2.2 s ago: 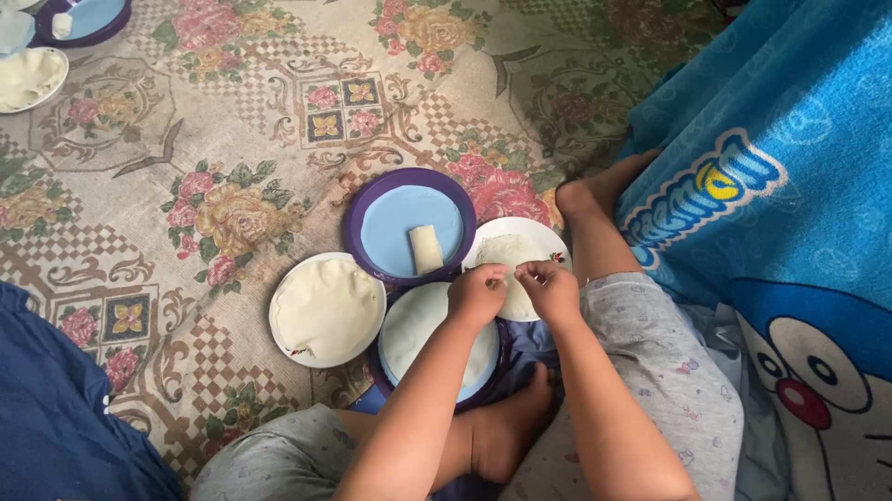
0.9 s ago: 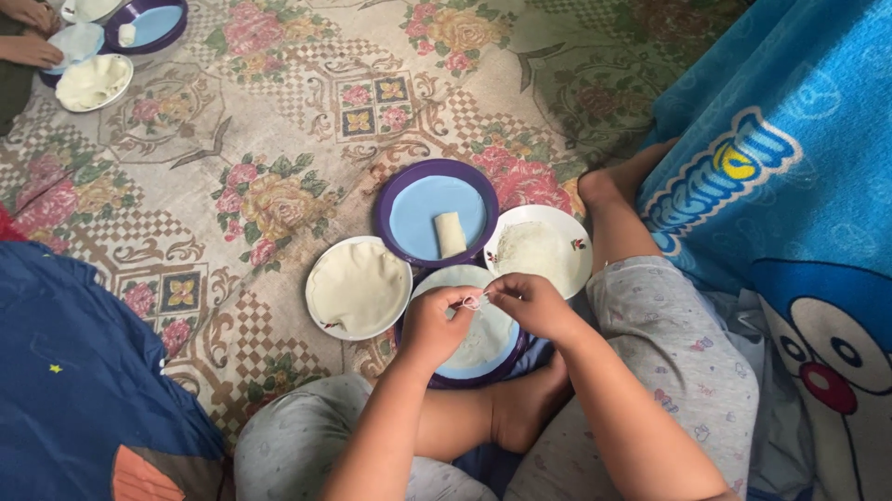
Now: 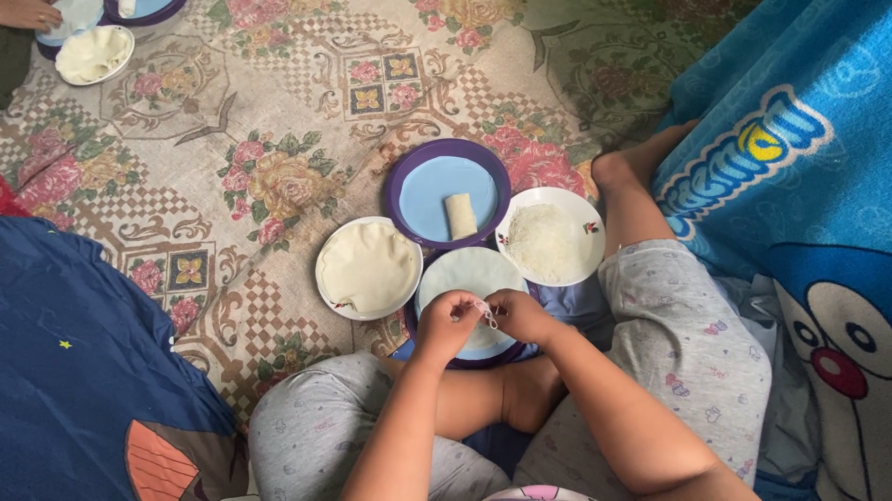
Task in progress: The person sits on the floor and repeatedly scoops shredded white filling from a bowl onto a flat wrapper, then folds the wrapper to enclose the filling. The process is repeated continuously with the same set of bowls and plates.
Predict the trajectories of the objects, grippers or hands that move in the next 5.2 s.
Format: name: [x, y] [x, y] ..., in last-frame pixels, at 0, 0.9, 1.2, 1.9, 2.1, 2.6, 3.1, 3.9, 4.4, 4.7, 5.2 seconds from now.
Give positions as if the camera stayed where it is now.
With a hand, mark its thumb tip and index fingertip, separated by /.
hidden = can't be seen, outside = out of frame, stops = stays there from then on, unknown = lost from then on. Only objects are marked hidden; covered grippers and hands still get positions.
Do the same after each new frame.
shredded white filling: [485, 312] [473, 320] [474, 325] [475, 320] [478, 319] [481, 318] [481, 322] [506, 306] [531, 266] [545, 243] [552, 224]
left hand: [480, 309]/[480, 304] [454, 321]/[457, 310] [447, 327]/[451, 324] [451, 326]/[450, 331] [460, 322]/[456, 324] [468, 320]/[465, 303] [466, 323]/[467, 315] [493, 292]/[493, 292] [527, 260]/[534, 253] [534, 246]/[531, 232] [559, 228]/[553, 226]
right hand: [485, 319]/[483, 316] [507, 296]/[504, 286] [483, 314]/[480, 311] [491, 309]/[486, 303] [493, 310]/[487, 302] [497, 312]/[490, 301] [497, 312]/[486, 312] [521, 281]/[517, 278] [544, 256]/[544, 249] [551, 234]/[550, 233] [558, 209]/[559, 201]

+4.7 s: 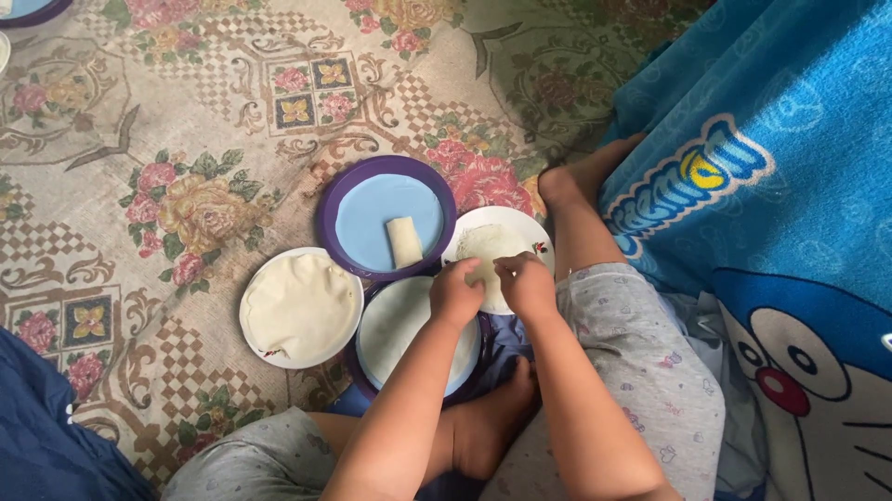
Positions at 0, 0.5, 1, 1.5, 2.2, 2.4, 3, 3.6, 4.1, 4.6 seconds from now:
shredded white filling: [492, 277] [492, 275] [424, 369] [419, 382] [422, 371] [423, 373] [422, 373] [431, 370] [433, 367] [456, 332]
left hand: [481, 280]/[477, 263] [502, 273]/[496, 268] [414, 370]/[417, 356] [411, 371]/[408, 364] [413, 387]/[406, 397] [416, 384]/[415, 389] [411, 382]/[411, 366] [419, 363]/[416, 370] [421, 364]/[417, 367] [454, 314]/[455, 305]
right hand: [498, 266]/[498, 263] [496, 262]/[497, 251] [431, 360]/[429, 358] [416, 374]/[413, 370] [437, 367]/[431, 359] [437, 362]/[427, 357] [431, 361]/[429, 357] [437, 361]/[446, 363] [438, 362]/[444, 357] [483, 302]/[488, 300]

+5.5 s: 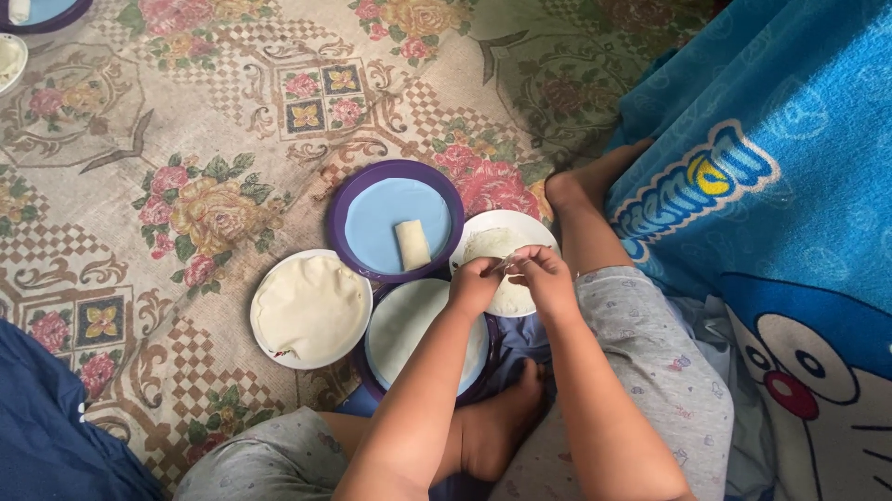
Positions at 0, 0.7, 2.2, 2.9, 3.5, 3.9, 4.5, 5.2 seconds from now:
shredded white filling: [506, 266] [437, 331] [431, 365] [429, 369] [434, 363] [430, 369] [429, 372] [431, 362]
left hand: [505, 267]/[504, 262] [435, 337]/[434, 328] [424, 367]/[426, 357] [420, 385]/[410, 352] [417, 369]/[418, 361] [410, 369]/[409, 350] [409, 364]/[411, 356] [415, 368]/[418, 354]
right hand: [517, 259]/[516, 255] [451, 336]/[442, 329] [429, 370]/[428, 357] [446, 363]/[439, 348] [444, 374]/[440, 346] [450, 362]/[440, 350] [442, 350]/[438, 349] [448, 360]/[445, 353]

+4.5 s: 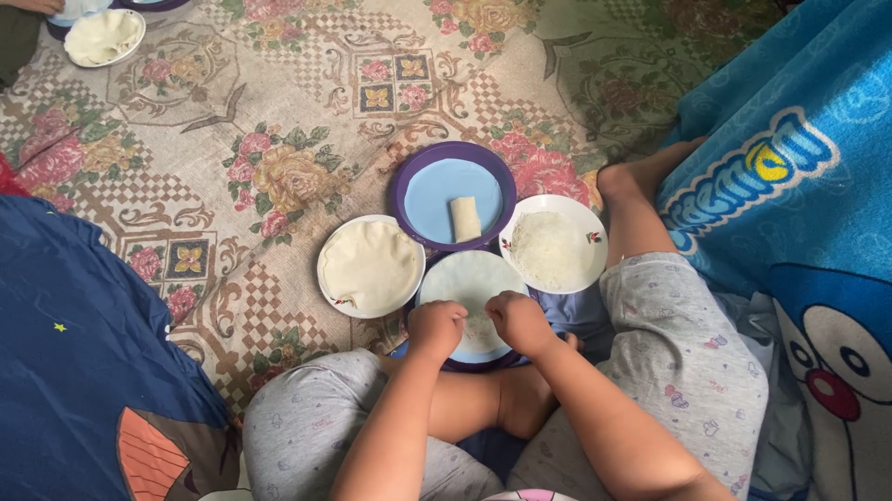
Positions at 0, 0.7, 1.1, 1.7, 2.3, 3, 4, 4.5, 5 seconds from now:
shredded white filling: [478, 330] [480, 323] [479, 327] [487, 335] [512, 299] [537, 263] [554, 241] [547, 263] [558, 241]
left hand: [461, 320]/[463, 314] [466, 325]/[468, 314] [460, 327]/[466, 313] [476, 329]/[474, 308] [509, 277]/[507, 272] [523, 265]/[525, 255] [547, 254]/[539, 237] [538, 276]/[537, 263] [559, 253]/[549, 230]
right hand: [492, 312]/[488, 311] [495, 323]/[493, 317] [497, 318]/[490, 319] [496, 327]/[490, 321] [552, 267]/[551, 266] [546, 271]/[544, 258] [569, 228]/[568, 226] [552, 251]/[553, 247] [568, 232]/[567, 228]

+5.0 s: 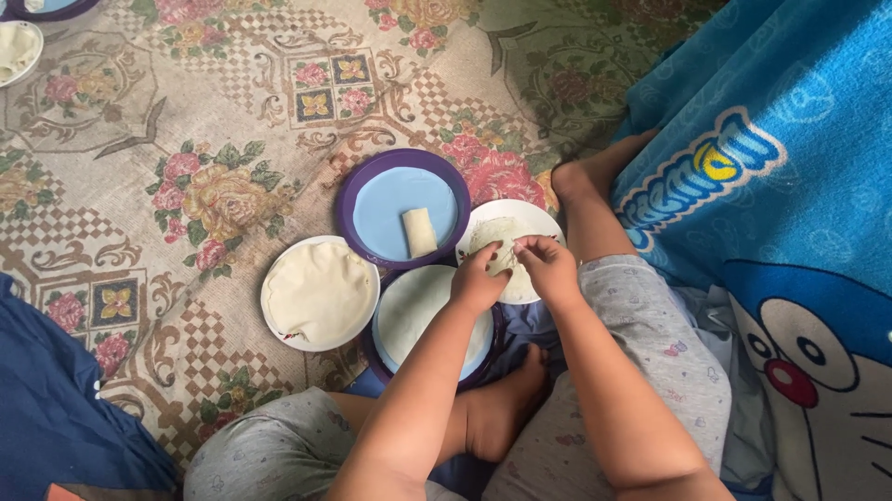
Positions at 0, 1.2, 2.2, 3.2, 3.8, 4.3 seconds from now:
shredded white filling: [507, 259] [469, 300] [435, 349] [437, 352] [435, 351] [441, 355]
left hand: [509, 271]/[498, 246] [472, 306]/[474, 298] [420, 350]/[424, 335] [406, 336]/[394, 309] [419, 351]/[413, 330] [422, 348]/[420, 329]
right hand: [516, 248]/[516, 244] [484, 283]/[480, 276] [445, 343]/[442, 338] [477, 324]/[471, 315] [505, 325]/[501, 325] [455, 346]/[459, 343]

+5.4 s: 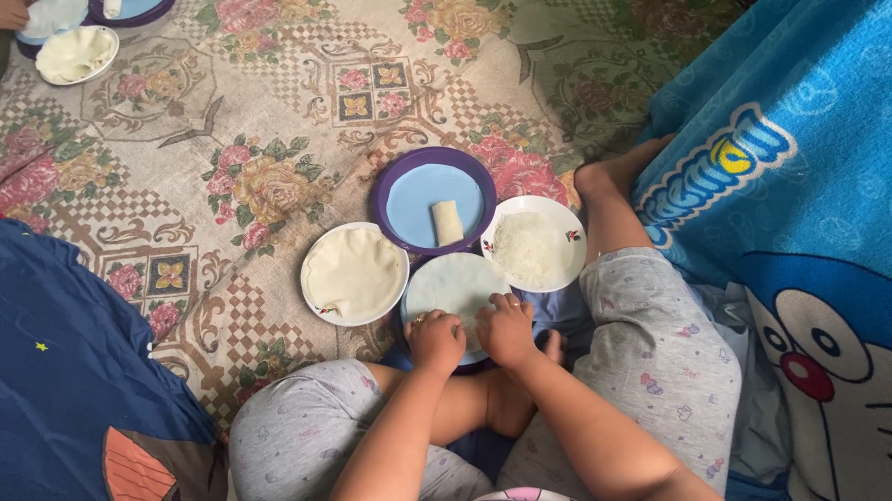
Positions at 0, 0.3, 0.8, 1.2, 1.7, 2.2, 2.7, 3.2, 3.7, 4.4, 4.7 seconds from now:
shredded white filling: [471, 331] [489, 302] [518, 256] [528, 255] [550, 229] [558, 214] [493, 291] [476, 317] [466, 323] stops
left hand: [459, 327]/[458, 327] [487, 293]/[484, 291] [504, 277]/[500, 257] [517, 264]/[513, 248] [548, 242]/[545, 233] [550, 212]/[552, 202] [492, 287]/[496, 277] [472, 314]/[476, 305] [456, 316]/[459, 308] [442, 334]/[443, 324] [457, 341]/[445, 320]
right hand: [481, 325]/[481, 318] [514, 276]/[514, 268] [520, 277]/[510, 256] [538, 249]/[536, 246] [558, 215]/[562, 207] [572, 212]/[569, 209] [493, 302]/[489, 302] [473, 332]/[466, 310] [478, 316]/[475, 317] [485, 320]/[477, 317] [489, 315]/[483, 308]

